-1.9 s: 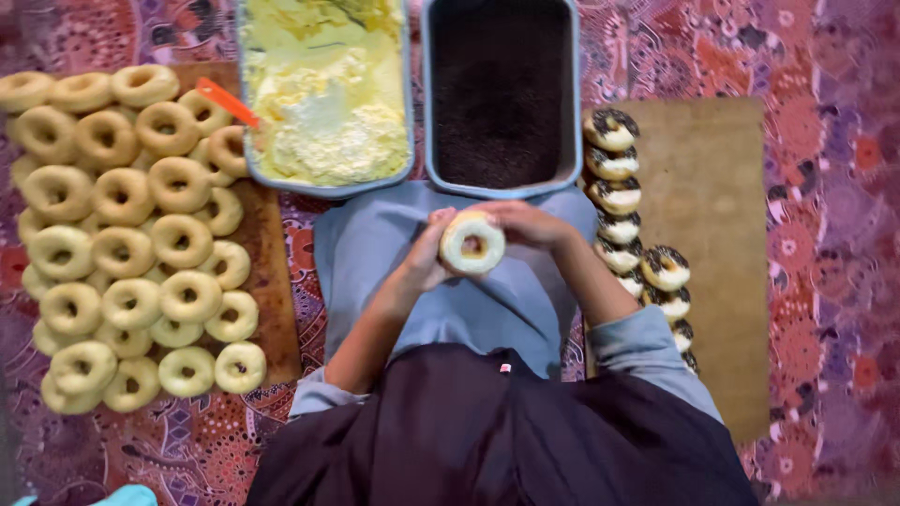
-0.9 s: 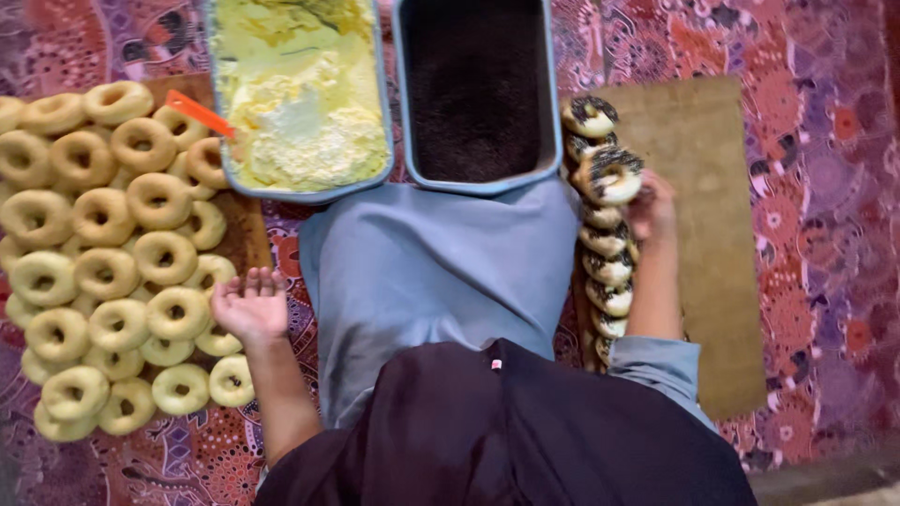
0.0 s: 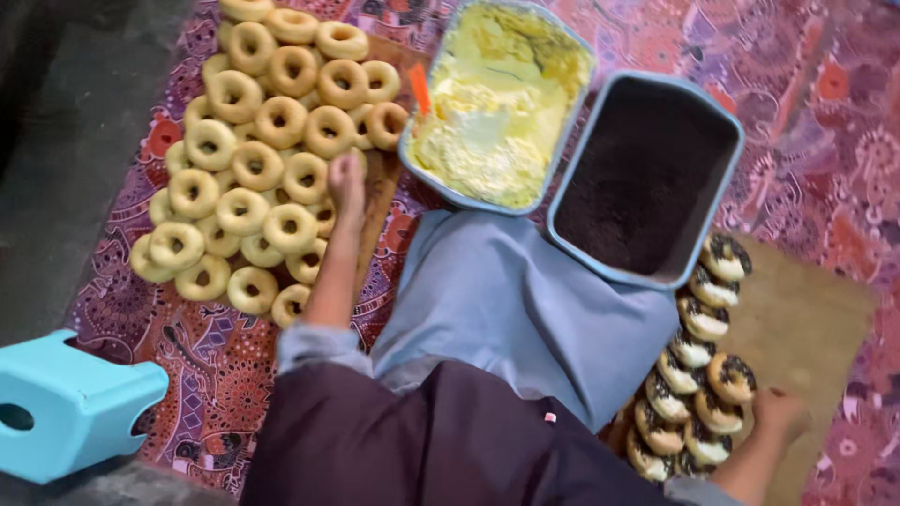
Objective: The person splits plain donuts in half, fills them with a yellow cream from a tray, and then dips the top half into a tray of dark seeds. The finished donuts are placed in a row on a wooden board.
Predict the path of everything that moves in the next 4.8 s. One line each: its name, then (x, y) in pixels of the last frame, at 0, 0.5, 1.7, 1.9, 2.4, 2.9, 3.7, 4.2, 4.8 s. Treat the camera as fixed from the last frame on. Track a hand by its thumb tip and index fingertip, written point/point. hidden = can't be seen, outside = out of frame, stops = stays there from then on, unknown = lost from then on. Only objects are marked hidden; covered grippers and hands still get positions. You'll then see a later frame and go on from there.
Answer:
golden ring donut: (349, 164) (333, 157) (474, 146) (477, 155) (470, 162) (442, 191) (493, 191) (609, 175) (748, 268)
golden-brown ring donut: (388, 125) (357, 168) (433, 198) (437, 197) (439, 193) (436, 205) (466, 201) (466, 213) (460, 211)
left hand: (353, 150)/(354, 151) (319, 167)/(304, 165) (398, 183)/(424, 178) (400, 179)/(428, 175) (403, 179)/(435, 170) (407, 181)/(439, 171) (447, 185)/(474, 185) (438, 196)/(466, 187) (429, 197)/(457, 186)
right hand: (765, 378)/(772, 377) (765, 350)/(767, 344) (476, 159)/(470, 144) (472, 167)/(463, 153) (472, 183)/(464, 167) (457, 210)/(449, 188) (489, 232)/(502, 196) (607, 179)/(617, 160) (772, 279)/(771, 261)

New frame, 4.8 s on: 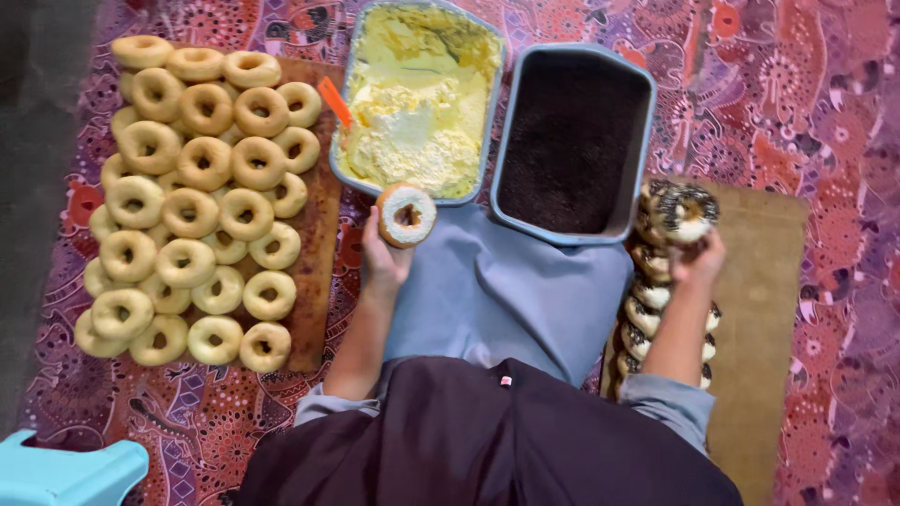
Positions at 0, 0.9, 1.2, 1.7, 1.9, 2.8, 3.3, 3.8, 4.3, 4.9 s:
golden ring donut: (685, 214) (709, 282) stops
golden-brown ring donut: (406, 215) (494, 240) (559, 159) (561, 176) (627, 215) (706, 254) (704, 248) (704, 248) (699, 256) (723, 254)
left hand: (372, 208)/(398, 191) (472, 210)/(501, 215) (440, 202)/(454, 207) (401, 209)/(420, 210) (370, 212)/(394, 208) (286, 262)/(295, 266) (269, 287)/(272, 288) (274, 282)/(278, 282) (275, 281)/(278, 283) (264, 334)/(254, 356)
right hand: (707, 220)/(703, 203) (603, 228)/(580, 215) (561, 167)/(560, 156) (578, 170)/(571, 164) (655, 216)/(639, 209) (723, 263)/(730, 260) (698, 288)/(743, 257) (687, 288)/(739, 259) (683, 266)/(740, 244) (678, 260)/(732, 255)

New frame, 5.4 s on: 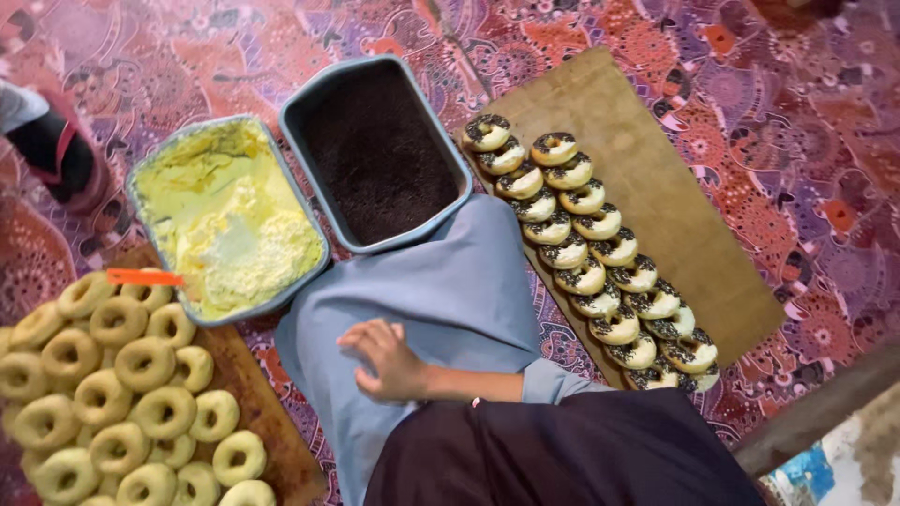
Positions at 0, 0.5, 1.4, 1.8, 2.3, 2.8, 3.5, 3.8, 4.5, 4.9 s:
pale ring donut: (239, 458) (233, 442) (298, 303) (230, 242) (249, 252) (237, 271) (232, 275) (251, 289) (271, 304) (301, 306)
pale ring donut: (249, 496) (201, 456) (257, 369) (240, 366) (241, 342) (253, 322) (269, 324) (264, 321) (272, 313) (299, 311)
left hand: (228, 443)/(220, 465) (222, 407)/(199, 403) (240, 379)/(231, 381) (193, 394)/(212, 366) (187, 366)/(210, 340) (211, 340)/(224, 314) (228, 338)/(240, 311) (242, 339)/(241, 311) (231, 323)/(255, 291) (266, 323)/(292, 295)
right hand: (359, 372)/(342, 341) (358, 356)/(345, 331) (303, 326)/(294, 300) (237, 276)/(208, 260) (248, 273)/(229, 266) (243, 293)/(220, 287) (239, 314)/(208, 293) (259, 325)/(227, 303) (300, 346)/(271, 314) (318, 336)/(296, 307)

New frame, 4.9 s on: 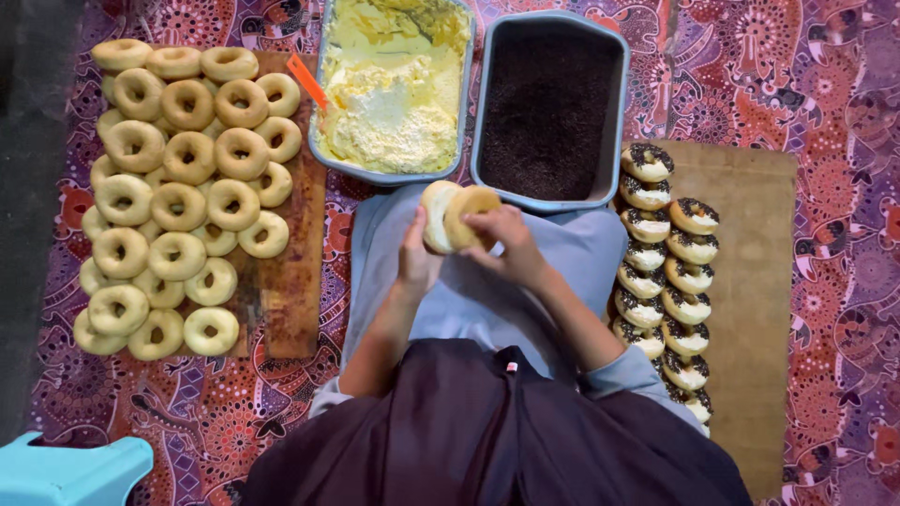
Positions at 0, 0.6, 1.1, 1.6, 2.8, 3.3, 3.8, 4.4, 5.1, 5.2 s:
pale ring donut: (472, 216) (441, 229) (522, 149) (618, 178) (688, 193) stops
pale ring donut: (439, 216) (433, 198) (410, 224) (409, 220) (527, 230) (523, 143) (683, 176) (708, 165) (670, 157) (670, 157)
left hand: (417, 210)/(447, 200) (406, 208)/(436, 197) (383, 220)/(403, 204) (380, 218)/(405, 203) (480, 226)/(490, 224) (418, 211)/(434, 210) (422, 212)/(437, 209) (426, 208)/(443, 205) (241, 188)/(234, 194) (222, 200)/(204, 212)
right hand: (466, 250)/(470, 215) (452, 267)/(436, 224) (514, 157)/(514, 143) (651, 179)/(642, 167) (539, 203)/(518, 205) (516, 156)/(519, 144) (717, 186)/(717, 173) (731, 163)/(736, 158) (650, 199)/(653, 183) (647, 215)/(650, 199)

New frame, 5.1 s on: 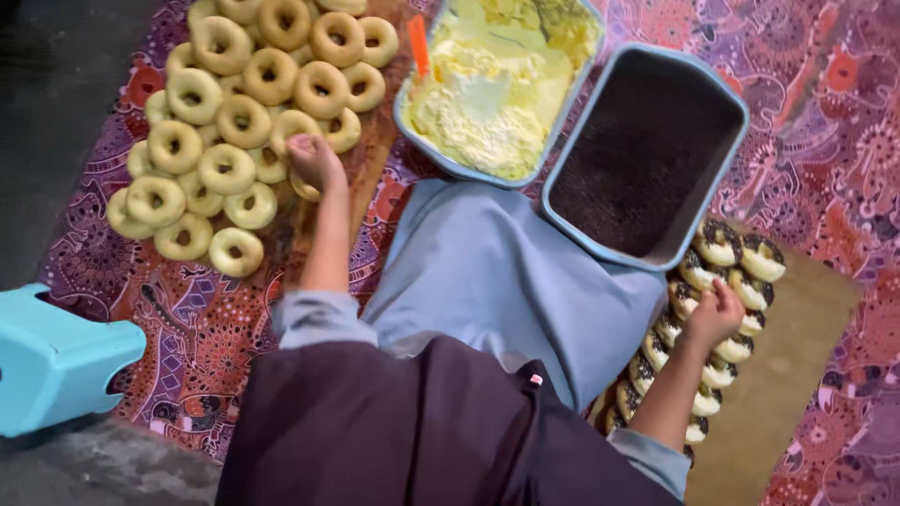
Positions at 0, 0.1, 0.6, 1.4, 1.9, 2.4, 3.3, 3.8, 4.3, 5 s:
golden ring donut: (321, 90) (321, 90) (331, 96) (553, 233) (462, 150) (468, 150) (449, 157) (478, 220) (505, 227) (567, 190)
golden ring donut: (294, 134) (295, 137) (311, 103) (454, 211) (387, 193) (421, 198) (435, 198) (456, 206) (475, 221) (456, 211)
left hand: (313, 131)/(304, 135) (289, 136)/(268, 142) (329, 93)/(280, 94) (425, 217)/(448, 207) (343, 201)/(377, 181) (388, 191)/(408, 179) (400, 187)/(437, 174) (433, 197)/(451, 175) (462, 231)/(473, 197) (430, 202)/(462, 194)
right hand: (711, 288)/(721, 273) (701, 302)/(710, 288) (690, 295)/(700, 284) (587, 242)/(580, 214) (468, 179)/(461, 152) (465, 175)/(456, 147) (465, 190)/(453, 163) (488, 234)/(496, 206) (504, 242)/(520, 212) (572, 214)/(576, 183)

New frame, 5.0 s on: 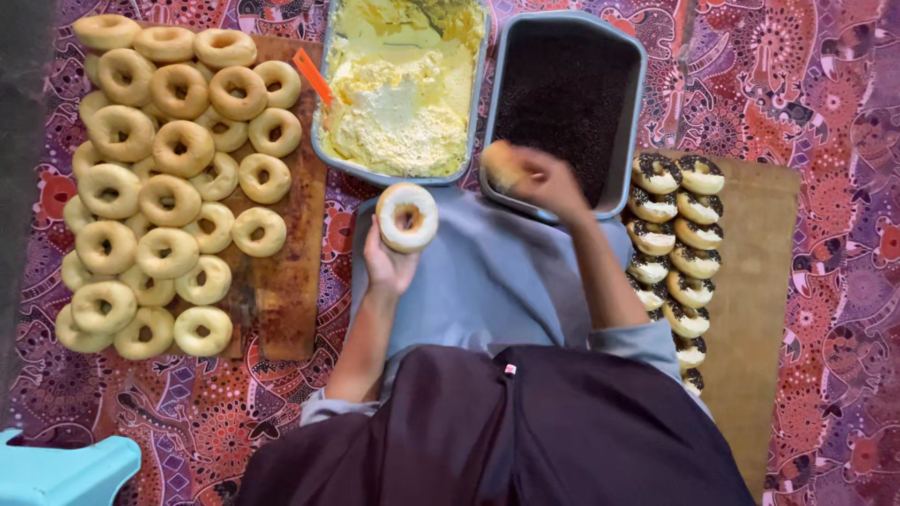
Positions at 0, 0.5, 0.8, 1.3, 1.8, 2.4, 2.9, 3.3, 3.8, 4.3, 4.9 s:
golden ring donut: (503, 166) (549, 147) (639, 229) (799, 503) outside outside outside outside outside outside hidden
golden ring donut: (406, 218) (411, 224) (408, 222) (443, 222) (486, 225) (496, 242) (557, 320) (577, 176) (592, 215) (791, 460) (762, 505)
left hand: (377, 217)/(406, 199) (378, 221)/(405, 205) (381, 216)/(409, 203) (434, 215)/(458, 200) (489, 225)/(514, 214) (501, 236)/(526, 228) (561, 284)/(573, 286) (461, 246)/(474, 244) (463, 253)/(475, 254) (436, 239)/(462, 241) (383, 238)/(408, 238)
right hand: (515, 188)/(510, 157) (552, 156)/(555, 140) (664, 239)/(656, 221) outside outside outside (606, 322)/(576, 304) (583, 179)/(584, 163) (622, 206)/(612, 199) (806, 482)/(825, 486) outside

